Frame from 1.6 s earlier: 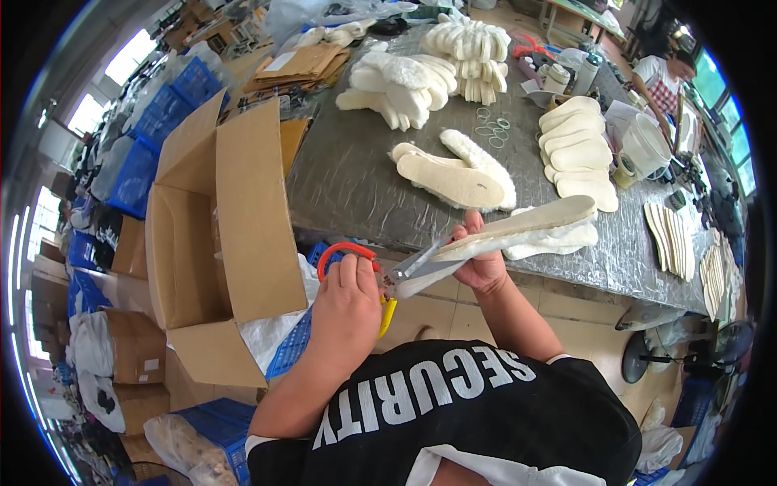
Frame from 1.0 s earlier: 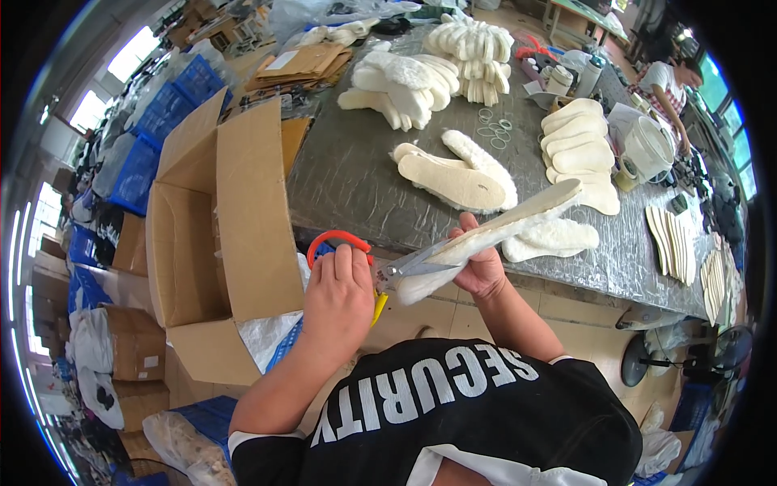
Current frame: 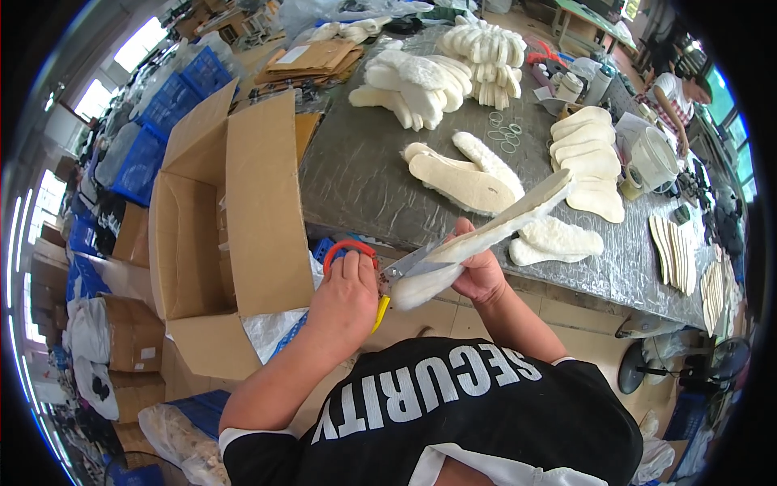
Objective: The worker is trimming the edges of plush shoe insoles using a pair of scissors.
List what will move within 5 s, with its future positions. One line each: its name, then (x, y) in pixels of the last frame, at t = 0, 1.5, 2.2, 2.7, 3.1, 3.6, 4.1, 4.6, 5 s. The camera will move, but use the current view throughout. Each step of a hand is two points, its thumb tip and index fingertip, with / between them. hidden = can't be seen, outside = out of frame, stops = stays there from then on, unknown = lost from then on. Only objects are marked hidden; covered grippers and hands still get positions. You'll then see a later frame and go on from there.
scissors with red and yellow handles: (386, 277) (383, 291) (376, 286) (384, 288) (376, 253) (405, 230) (389, 178) (409, 121) (438, 114)
white plush insole: (486, 237) (462, 250) (453, 249) (455, 252) (487, 231) (538, 225) (580, 218) stops
white plush insole: (463, 183) (463, 183) (463, 183) (463, 183) (463, 183) (463, 183) (452, 184) (472, 156) (511, 190)
left hand: (367, 285)/(361, 265) (363, 307)/(358, 288) (356, 292)/(348, 272) (365, 301)/(360, 286) (408, 283)/(399, 275) (421, 242)/(416, 244) (411, 184)/(404, 184) (440, 153)/(429, 135) (467, 161)/(458, 137)
right hand: (467, 259)/(466, 239) (458, 269)/(454, 238) (449, 273)/(442, 237) (455, 271)/(444, 237) (465, 264)/(454, 238) (520, 255)/(528, 236) (483, 197)/(490, 178) (459, 197)/(442, 206) (567, 205)/(536, 200)

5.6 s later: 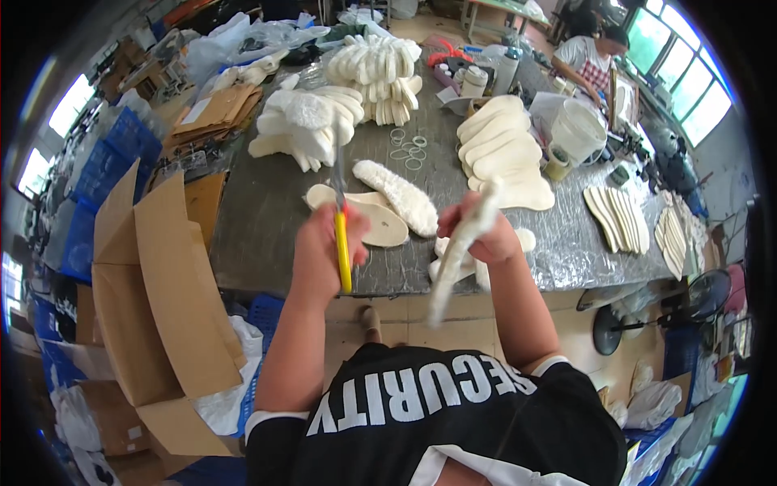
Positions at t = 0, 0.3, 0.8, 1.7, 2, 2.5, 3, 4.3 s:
scissors with red and yellow handles: (340, 204) (374, 270) (382, 279) (396, 282) (395, 278) (395, 284) (391, 290) (350, 241)
white plush insole: (461, 247) (458, 254) (428, 265) (420, 279) (419, 282) (420, 283) (432, 282) (396, 257)
left hand: (368, 220)/(358, 225) (371, 286)/(356, 253) (356, 278)/(352, 256) (371, 277)/(367, 248) (370, 275)/(366, 248) (369, 282)/(365, 261) (369, 279)/(366, 253) (383, 272)/(369, 263)
right hand: (472, 231)/(459, 218) (506, 248)/(491, 244) (465, 267)/(458, 255) (448, 270)/(443, 271) (439, 284)/(437, 265) (442, 293)/(441, 273) (452, 285)/(445, 282) (413, 285)/(423, 264)

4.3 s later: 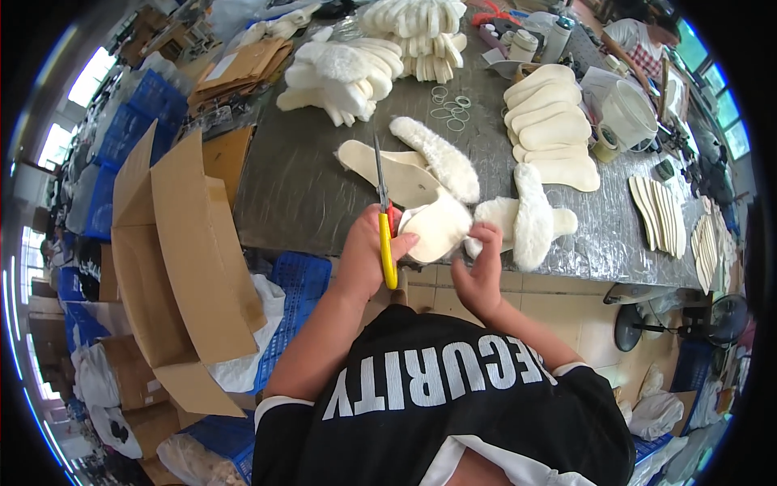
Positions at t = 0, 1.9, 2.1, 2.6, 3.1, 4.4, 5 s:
scissors with red and yellow handles: (385, 207) (403, 278) (399, 279) (394, 280) (395, 285) stops
white plush insole: (433, 228) (468, 206) (470, 208) (461, 211) (466, 205) (461, 198) (463, 197)
left hand: (418, 243)/(404, 232) (402, 298)/(396, 292) (402, 301)/(395, 293) (395, 296)/(392, 280) (395, 301)/(391, 296) (395, 301)/(390, 289) (398, 308)/(393, 297)
right hand: (448, 259)/(461, 237) (430, 238)/(435, 205) (431, 233)/(437, 203) (420, 245)/(427, 210) (419, 246)/(426, 211) (421, 254)/(420, 223) (424, 256)/(423, 227)

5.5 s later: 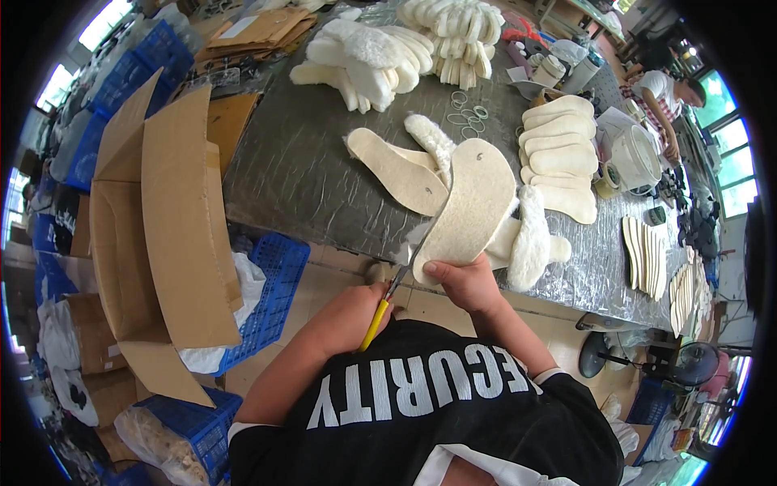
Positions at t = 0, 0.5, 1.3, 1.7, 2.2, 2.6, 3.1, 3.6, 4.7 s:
scissors with red and yellow handles: (390, 293) (386, 294) (389, 295) (400, 286) (405, 290) (403, 290) (406, 292) (381, 280) (146, 311)
white plush insole: (470, 211) (462, 211) (465, 215) (456, 216) (456, 217) (457, 210) (457, 211) (424, 193) (143, 263)
left hand: (388, 312)/(383, 302) (385, 314)/(381, 303) (397, 322)/(386, 303) (411, 311)/(400, 297) (409, 310)/(402, 303) (405, 309)/(397, 303) (410, 309)/(401, 301) (391, 301)/(381, 298) (155, 324)/(173, 316)
right hand: (426, 267)/(425, 240) (422, 273)/(419, 243) (443, 236)/(446, 214) (431, 252)/(431, 234) (435, 253)/(434, 236) (433, 254)/(434, 233) (431, 263)/(431, 243) (402, 245)/(400, 220) (145, 283)/(140, 265)

